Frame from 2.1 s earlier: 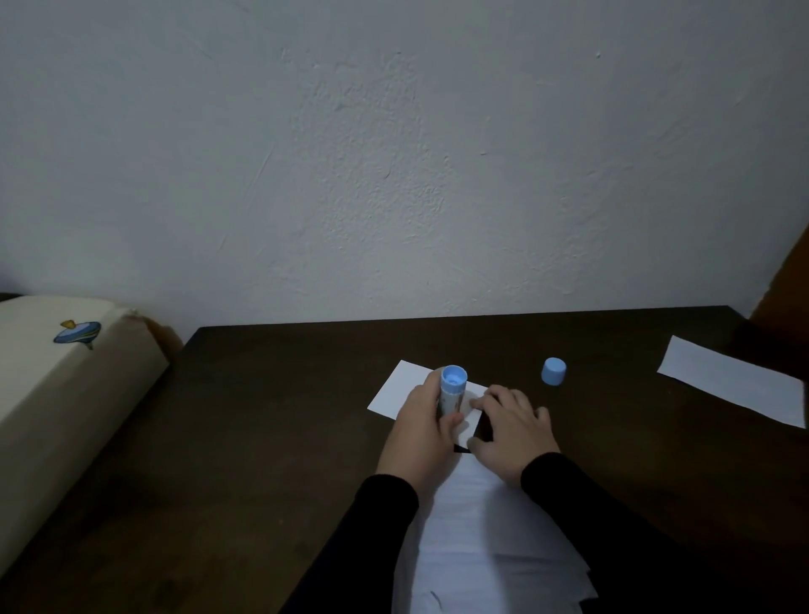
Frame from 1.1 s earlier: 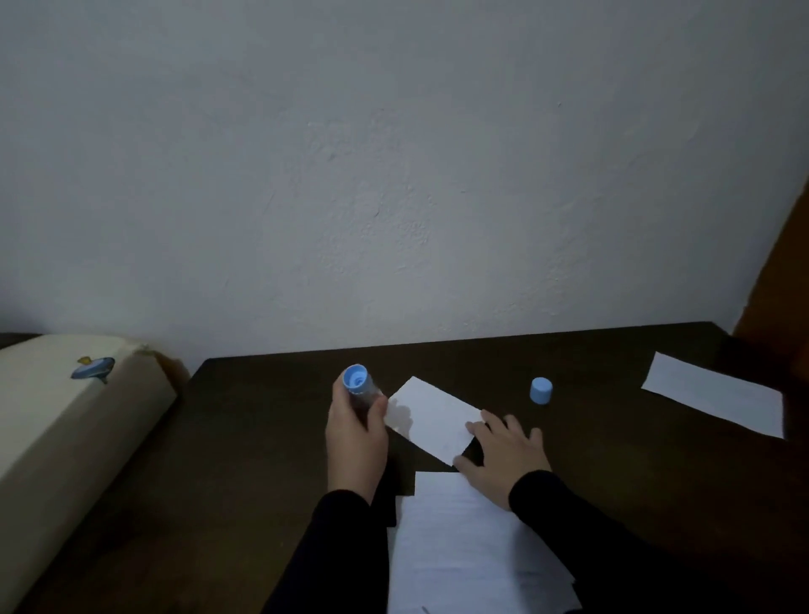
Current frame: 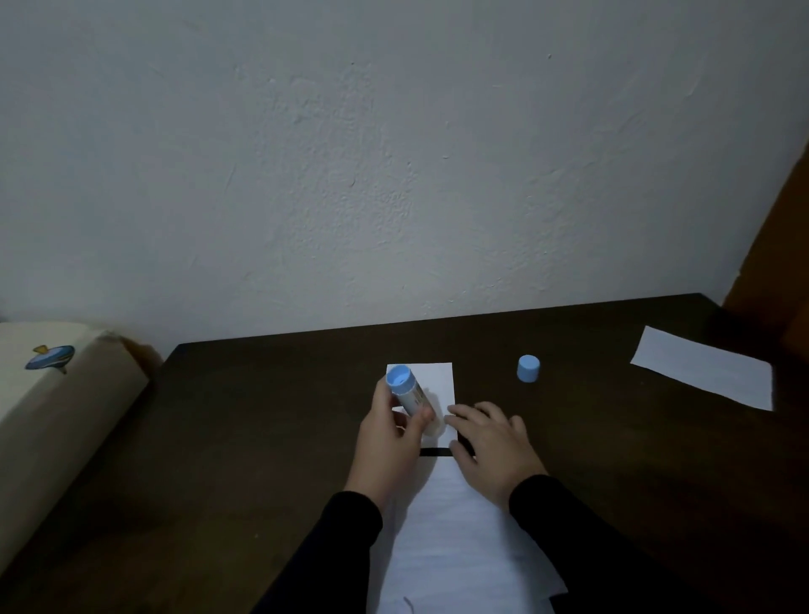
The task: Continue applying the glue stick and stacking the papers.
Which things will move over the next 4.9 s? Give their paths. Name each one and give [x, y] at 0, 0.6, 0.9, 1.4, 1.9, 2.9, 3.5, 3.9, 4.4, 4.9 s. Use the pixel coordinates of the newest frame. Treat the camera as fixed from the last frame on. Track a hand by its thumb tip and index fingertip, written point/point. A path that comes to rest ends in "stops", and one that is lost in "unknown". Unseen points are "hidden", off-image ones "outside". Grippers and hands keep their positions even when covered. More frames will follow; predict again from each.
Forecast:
blue and white glue stick: [413, 398] [422, 404] [394, 400] [331, 381] [341, 402] [349, 403] stops
small white paper sheet: [423, 403] [423, 403] [423, 403] [423, 403] [438, 408] [489, 414] [578, 402] stops
small white paper sheet: [704, 368] [704, 368] [704, 368] [704, 368] [704, 368] [704, 368] [709, 365] [653, 384] [609, 355] [458, 392]
left hand: [431, 407]/[416, 374] [424, 427]/[437, 394] [403, 420]/[402, 374] [343, 382]/[337, 354] [352, 399]/[338, 392] [470, 428]/[438, 403] [521, 419]/[485, 393] [489, 424]/[455, 392] [474, 431]/[448, 399] [457, 395]/[466, 391]
right hand: [449, 433]/[440, 406] [450, 431]/[437, 412] [450, 431]/[439, 410] [449, 431]/[440, 409] [457, 427]/[453, 394] [499, 406]/[500, 388] [633, 380]/[649, 359] [606, 387]/[632, 369] [595, 355]/[610, 334] [449, 401]/[455, 368]

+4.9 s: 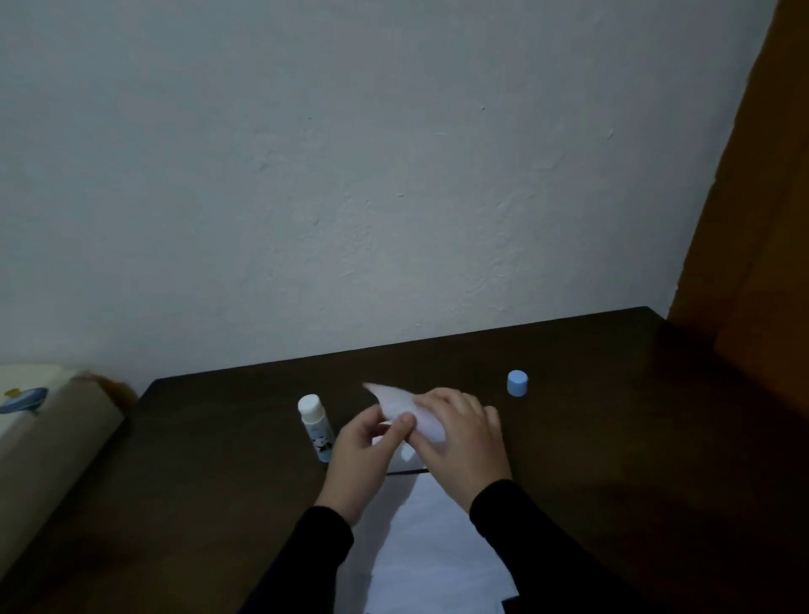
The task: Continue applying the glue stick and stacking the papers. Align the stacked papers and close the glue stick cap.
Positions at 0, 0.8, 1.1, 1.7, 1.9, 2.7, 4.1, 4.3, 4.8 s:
small white paper sheet: [411, 411] [416, 428] [421, 432] [420, 435] [420, 435] [414, 433] hidden hidden hidden
stack of lined paper sheets: [423, 551] [423, 551] [423, 551] [423, 551] [423, 551] [423, 551] [428, 569] [425, 575] [423, 593]
left hand: [409, 415]/[419, 410] [385, 434]/[365, 412] [390, 432]/[385, 425] [422, 436]/[419, 409] [412, 436]/[397, 407] [399, 447]/[384, 410] [420, 567]/[393, 493] [415, 604]/[381, 510] [415, 604]/[377, 548]
right hand: [405, 421]/[412, 389] [464, 420]/[465, 418] [466, 421]/[469, 423] [422, 440]/[419, 411] [424, 441]/[430, 406] [436, 434]/[440, 393] outside/[446, 512] outside/[444, 512] outside/[443, 501]

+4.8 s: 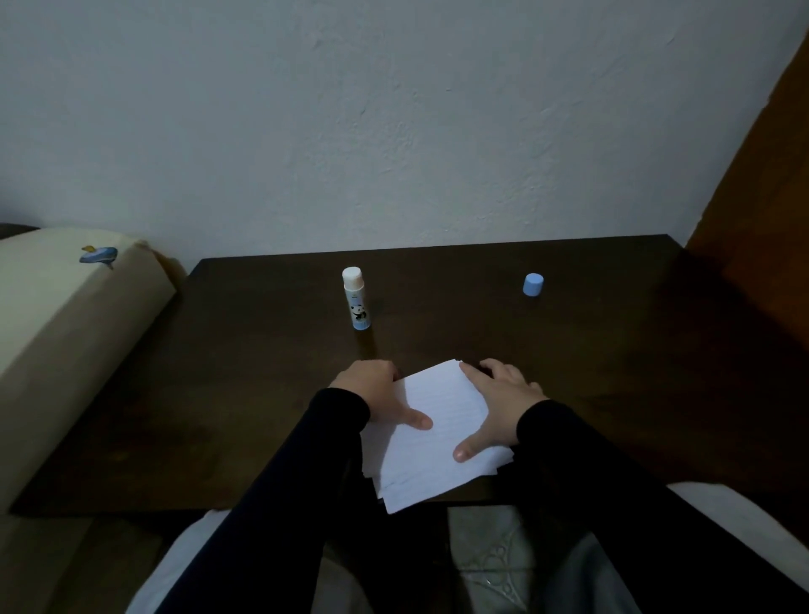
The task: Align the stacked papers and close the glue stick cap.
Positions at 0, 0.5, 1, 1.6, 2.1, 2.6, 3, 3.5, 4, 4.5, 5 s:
blue and white glue stick: [356, 299] [356, 299] [356, 299] [356, 299] [356, 299] [356, 299] [356, 299] [356, 299] [356, 300] [365, 297] [394, 297]
stack of lined paper sheets: [434, 433] [431, 435] [431, 436] [426, 340] [437, 316] [441, 319] [445, 327] [439, 327] [449, 322] [465, 324] [465, 330]
left hand: [434, 421]/[403, 390] [429, 412]/[400, 393] [429, 415]/[406, 400] [410, 331]/[395, 316] [426, 326]/[409, 310] [434, 324]/[413, 297] [434, 332]/[422, 302] [423, 331]/[414, 311] [372, 316]/[349, 307] [377, 304]/[360, 291] [403, 305]/[388, 288]
right hand: [454, 454]/[459, 363] [454, 454]/[459, 359] [453, 454]/[458, 356] [463, 326]/[482, 333] [478, 310]/[479, 295] [466, 318]/[472, 288] [475, 318]/[479, 290] [462, 326]/[462, 310] [468, 315]/[468, 305] [483, 314]/[487, 303] [479, 307]/[494, 291]

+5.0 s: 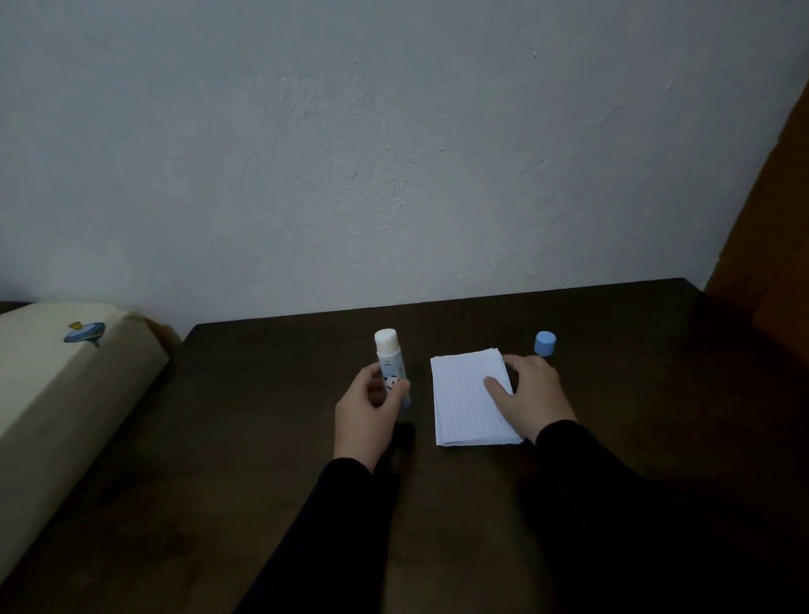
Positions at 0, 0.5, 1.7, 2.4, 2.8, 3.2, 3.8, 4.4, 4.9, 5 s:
blue and white glue stick: [393, 368] [471, 393] [466, 385] [473, 381] stops
left hand: [404, 381]/[386, 360] [461, 427]/[444, 396] [449, 411]/[444, 420] [446, 408]/[443, 406] [449, 399]/[451, 400] [444, 396]/[452, 423] [437, 393]/[448, 413] [433, 391]/[443, 416] [443, 398]/[444, 397] [435, 391]/[448, 411]
right hand: [487, 376]/[503, 355] [464, 386]/[465, 377] [467, 376]/[466, 375] [473, 371]/[471, 366] stops

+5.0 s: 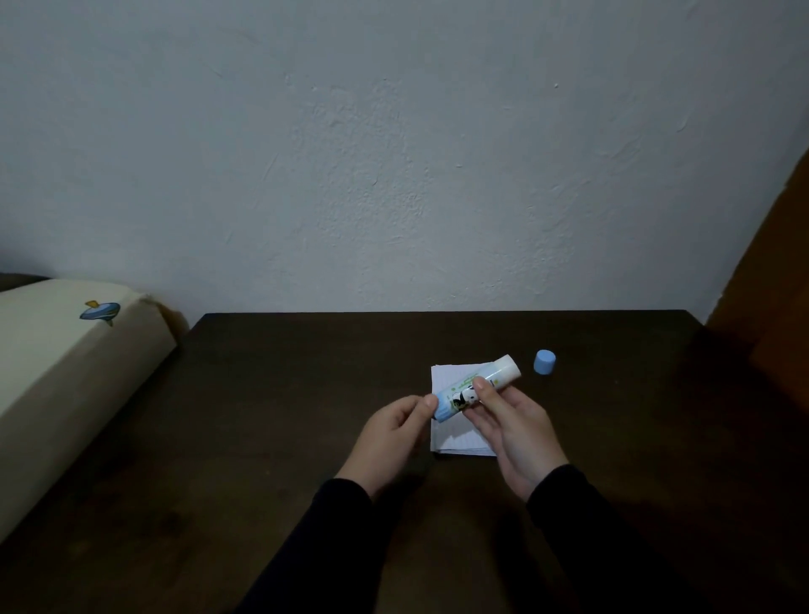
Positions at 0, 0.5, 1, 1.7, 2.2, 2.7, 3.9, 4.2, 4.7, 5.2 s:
blue and white glue stick: [475, 387] [476, 386] [477, 387] [475, 386] [477, 386] [476, 391] [479, 389] [480, 389] [477, 385] [450, 364]
left hand: [435, 398]/[445, 418] [443, 405]/[442, 402] [446, 413]/[441, 403] [445, 409]/[443, 400] [442, 407]/[440, 401] [436, 399]/[447, 421] [440, 403]/[449, 415] [442, 400]/[446, 399] [470, 404]/[470, 405] [447, 373]/[454, 396]
right hand: [473, 382]/[471, 374] [477, 380]/[475, 372] [478, 381]/[477, 374] [476, 382]/[476, 374] [476, 382]/[477, 375] [474, 385]/[473, 376] [476, 381]/[476, 371] [477, 381]/[479, 373] [473, 378]/[473, 370] [530, 376]/[540, 342]

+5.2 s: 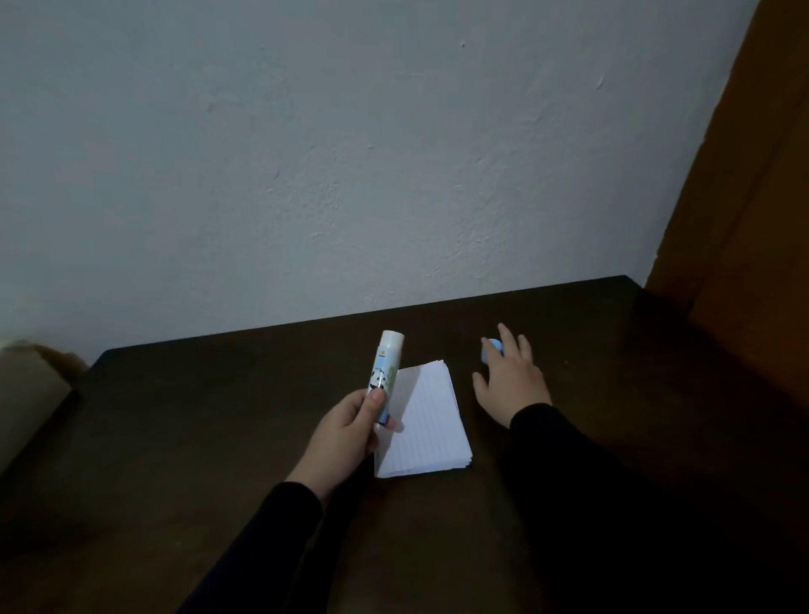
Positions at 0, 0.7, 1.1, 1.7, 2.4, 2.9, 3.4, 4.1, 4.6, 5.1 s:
blue and white glue stick: [384, 375] [371, 387] [371, 437] [325, 473] [325, 473] [334, 473] [342, 481] [340, 460] [349, 464] [350, 462]
blue glue stick cap: [492, 351] [455, 354] [437, 402] [380, 441] [370, 450] [374, 454] [386, 474] [383, 443] [394, 452] [392, 446]
left hand: [382, 386]/[395, 409] [365, 403]/[381, 420] [356, 449]/[368, 485] [298, 482]/[321, 494] [299, 481]/[323, 484] [307, 474]/[331, 483] [315, 491]/[330, 471] [313, 469]/[332, 456] [322, 479]/[333, 454] [327, 473]/[339, 456]
right hand: [477, 370]/[484, 331] [460, 354]/[463, 331] [444, 404]/[453, 367] [394, 438]/[383, 404] [382, 449]/[371, 416] [389, 429]/[380, 432] [384, 433]/[397, 491] [388, 420]/[382, 444] [388, 415]/[386, 451] [389, 415]/[384, 444]

